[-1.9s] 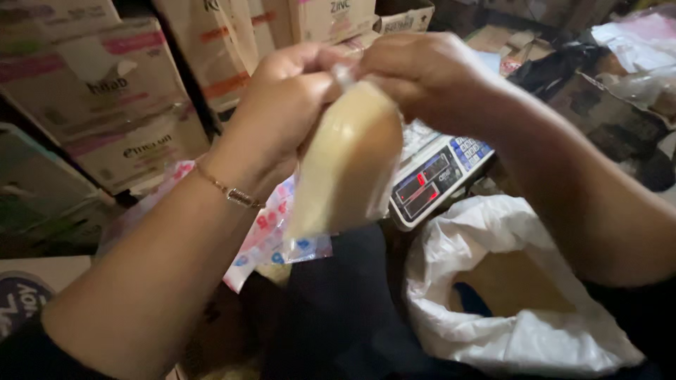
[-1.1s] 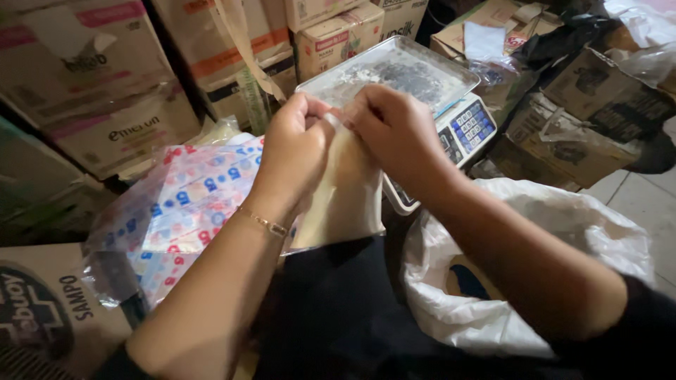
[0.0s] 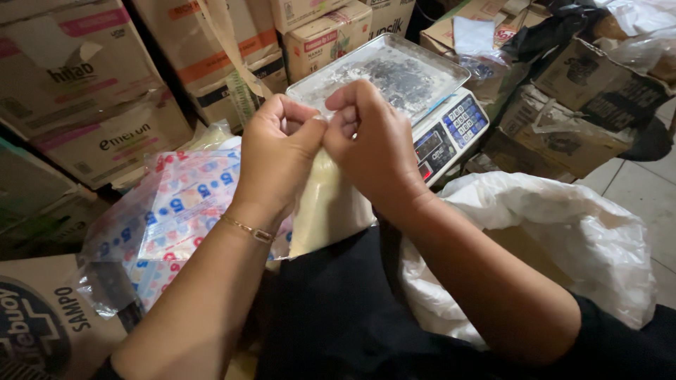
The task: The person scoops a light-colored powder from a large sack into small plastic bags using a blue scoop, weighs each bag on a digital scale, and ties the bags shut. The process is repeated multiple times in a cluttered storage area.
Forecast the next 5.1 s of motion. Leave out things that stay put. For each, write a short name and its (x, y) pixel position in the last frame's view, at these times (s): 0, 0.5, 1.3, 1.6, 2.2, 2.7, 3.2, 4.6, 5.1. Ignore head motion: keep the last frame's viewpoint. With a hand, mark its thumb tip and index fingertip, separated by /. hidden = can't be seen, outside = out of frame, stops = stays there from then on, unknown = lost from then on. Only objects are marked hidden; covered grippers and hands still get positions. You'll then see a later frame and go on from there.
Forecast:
filled plastic bag of powder: (327, 198) (329, 192) (327, 194) (330, 196) (331, 190) (331, 196) (345, 179) outside hidden
left hand: (324, 119)/(315, 117) (327, 118)/(311, 103) (315, 116)/(293, 97) (317, 110)/(324, 137) (325, 120)/(333, 123) (321, 145)/(326, 138) (357, 196)/(323, 153) (467, 256)/(473, 232) (473, 267)/(480, 225)
right hand: (337, 120)/(339, 106) (328, 122)/(333, 116) (320, 125)/(333, 119) (337, 104)/(349, 104) (331, 98)/(336, 123) (328, 107)/(339, 133) (354, 198)/(369, 141) outside (604, 250)/(628, 246)

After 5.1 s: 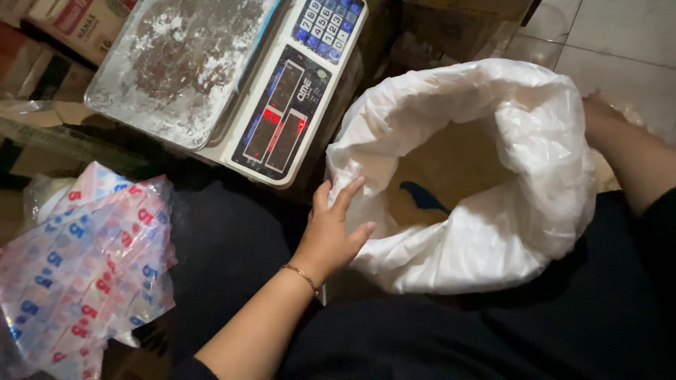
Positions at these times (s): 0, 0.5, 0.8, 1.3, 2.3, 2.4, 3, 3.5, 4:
red and blue printed pack of plastic bags: (87, 264) (87, 264) (87, 264) (87, 264) (134, 248) (143, 241) (119, 230) stops
left hand: (371, 228)/(362, 178) (345, 213)/(357, 165) (340, 196)/(343, 148) (336, 211)/(313, 156) outside outside (148, 273)/(112, 261) (139, 267)/(119, 253) (133, 264)/(121, 253)
right hand: (546, 116)/(575, 97) (559, 113)/(576, 102) (583, 85)/(594, 76) (423, 64)/(410, 34) (134, 261)/(148, 262) (144, 243)/(143, 240) (163, 211)/(162, 209) (185, 243)/(193, 224) (189, 220)/(196, 220)

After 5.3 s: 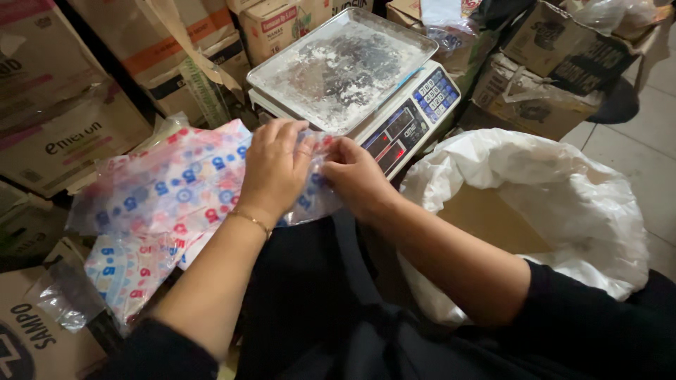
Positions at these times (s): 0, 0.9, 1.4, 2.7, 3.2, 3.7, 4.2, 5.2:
red and blue printed pack of plastic bags: (201, 185) (224, 175) (191, 160) (199, 144) stops
clear plastic bag: hidden (415, 123) (415, 114) (539, 178) (482, 215) (487, 216) (506, 222) (484, 219)
left hand: (310, 142)/(304, 127) (244, 155)/(225, 139) (201, 115)/(186, 89) (514, 121)/(511, 156) (487, 185)/(484, 189) (500, 207)/(501, 149) (475, 197)/(478, 165) (473, 176)/(476, 176)
right hand: (321, 164)/(319, 151) (491, 118)/(491, 104) (505, 113)/(505, 99) (583, 103)/(587, 90) (475, 207)/(490, 195) (509, 195)/(520, 181) (515, 202)/(524, 189) (513, 200)/(519, 186)

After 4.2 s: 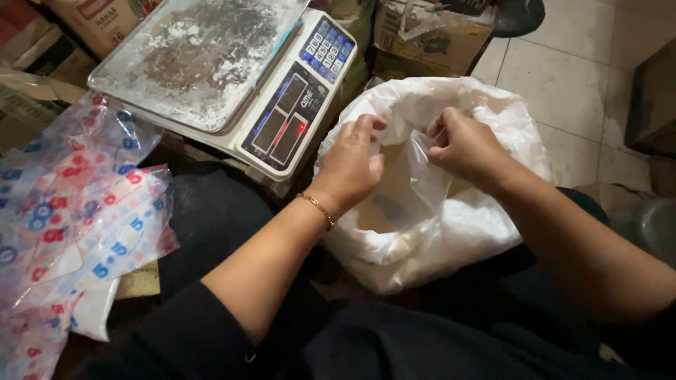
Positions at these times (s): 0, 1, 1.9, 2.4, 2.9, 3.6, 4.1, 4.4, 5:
clear plastic bag: (425, 174) (400, 179) (393, 190) (387, 191) (378, 187) (364, 155) (371, 157) (369, 155) (370, 164)
left hand: (384, 158)/(379, 123) (374, 138)/(377, 137) (372, 157)/(385, 158) (366, 178)/(373, 170) (358, 183)/(370, 167) (343, 139)/(351, 136) (354, 138)/(362, 133) (350, 138)/(359, 132) (354, 143)/(363, 140)
right hand: (428, 152)/(435, 135) (425, 150)/(428, 133) (411, 181)/(403, 180) (448, 153)/(449, 150) (411, 205)/(411, 204) (420, 155)/(421, 153) (397, 179)/(396, 179) (390, 193)/(389, 193) (384, 189)/(381, 188)

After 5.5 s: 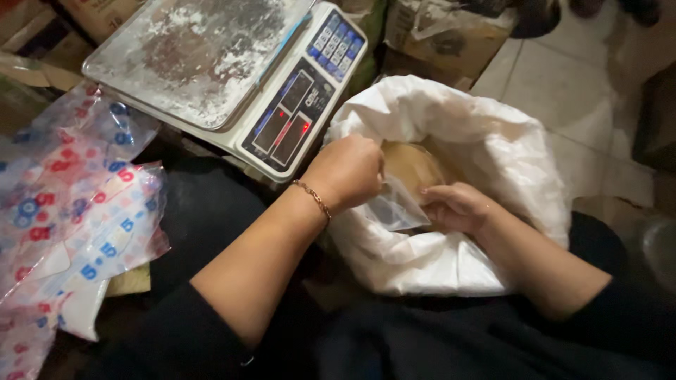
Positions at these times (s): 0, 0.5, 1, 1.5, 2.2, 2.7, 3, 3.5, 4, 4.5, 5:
clear plastic bag: (393, 203) (396, 201) (392, 211) (380, 200) (373, 194) (373, 194) (368, 187) (366, 186) (371, 187) (376, 205) (384, 205)
clear plastic scoop: (414, 174) (462, 176) (439, 175) (440, 130) hidden hidden hidden hidden hidden (414, 183) (436, 169)
left hand: (380, 181)/(375, 179) (373, 178)/(382, 166) (389, 188)/(390, 165) (365, 181)/(368, 151) (344, 187)/(360, 160) (342, 192)/(361, 164) (339, 194)/(360, 161) (338, 195)/(358, 163) (345, 197)/(364, 162) (356, 193)/(367, 168) (359, 191)/(374, 165)
right hand: (425, 192)/(417, 192) (489, 209)/(488, 161) (448, 191)/(468, 134) (453, 156)/(476, 84) (417, 227)/(432, 226) (419, 214)/(431, 214) (419, 210)/(429, 213) (384, 196)/(386, 204) (377, 181)/(368, 187) (435, 182)/(415, 180) (492, 143)/(462, 147)

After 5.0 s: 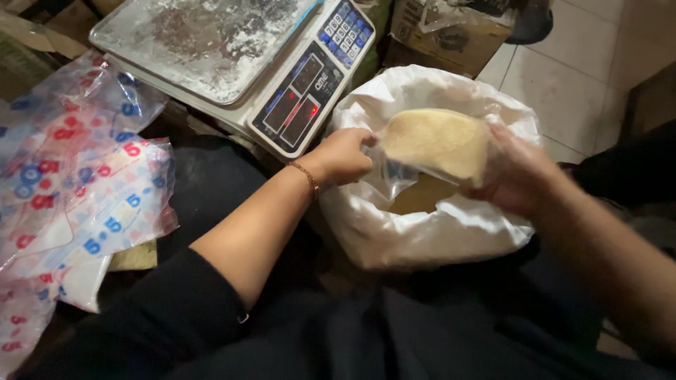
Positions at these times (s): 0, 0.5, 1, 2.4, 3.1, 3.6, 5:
clear plastic bag: (386, 179) (378, 185) (381, 183) (369, 160) (378, 168) (385, 168) (383, 178)
clear plastic scoop: (438, 146) (420, 145) (423, 128) hidden (418, 160) (445, 144) hidden
left hand: (363, 164)/(377, 141) (366, 164)/(377, 140) (367, 163)/(375, 140) (347, 167)/(363, 138) (357, 168)/(371, 143) (363, 166)/(375, 140) (395, 153)/(404, 132)
right hand: (495, 121)/(465, 126) (444, 96)/(444, 99) (424, 79)/(431, 84) (365, 159)/(360, 166) (444, 163)/(431, 163) (502, 129)/(484, 128) (390, 194)/(395, 172)

